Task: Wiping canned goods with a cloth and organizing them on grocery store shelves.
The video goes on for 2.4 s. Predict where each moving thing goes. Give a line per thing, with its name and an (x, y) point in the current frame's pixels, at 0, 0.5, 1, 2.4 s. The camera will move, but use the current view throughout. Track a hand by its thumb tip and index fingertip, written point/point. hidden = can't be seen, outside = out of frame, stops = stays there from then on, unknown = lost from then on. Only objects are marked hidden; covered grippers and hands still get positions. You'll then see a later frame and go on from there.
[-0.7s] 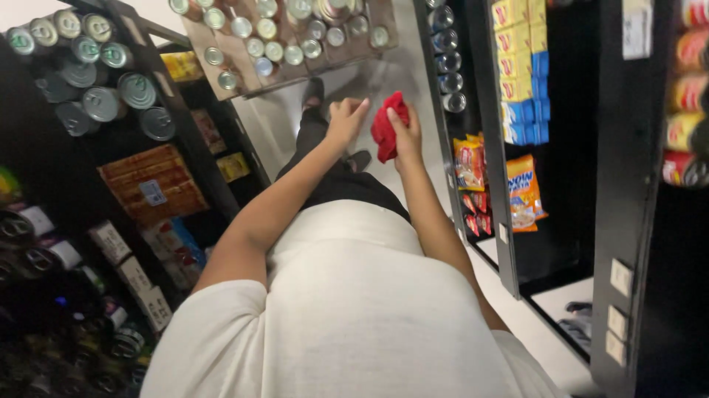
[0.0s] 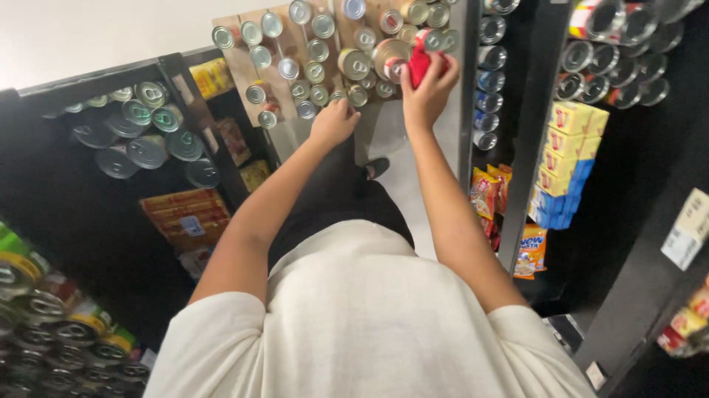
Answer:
red cloth: (420, 64) (401, 67) (449, 151) (464, 287)
small red-and-white can: (395, 70) (391, 71) (416, 166) (453, 249)
left hand: (356, 116)/(347, 114) (360, 129)/(352, 120) (416, 189)/(408, 135) (455, 256)/(473, 243)
right hand: (404, 65)/(427, 54) (394, 83)/(403, 54) (441, 163)/(466, 131) (451, 281)/(462, 287)

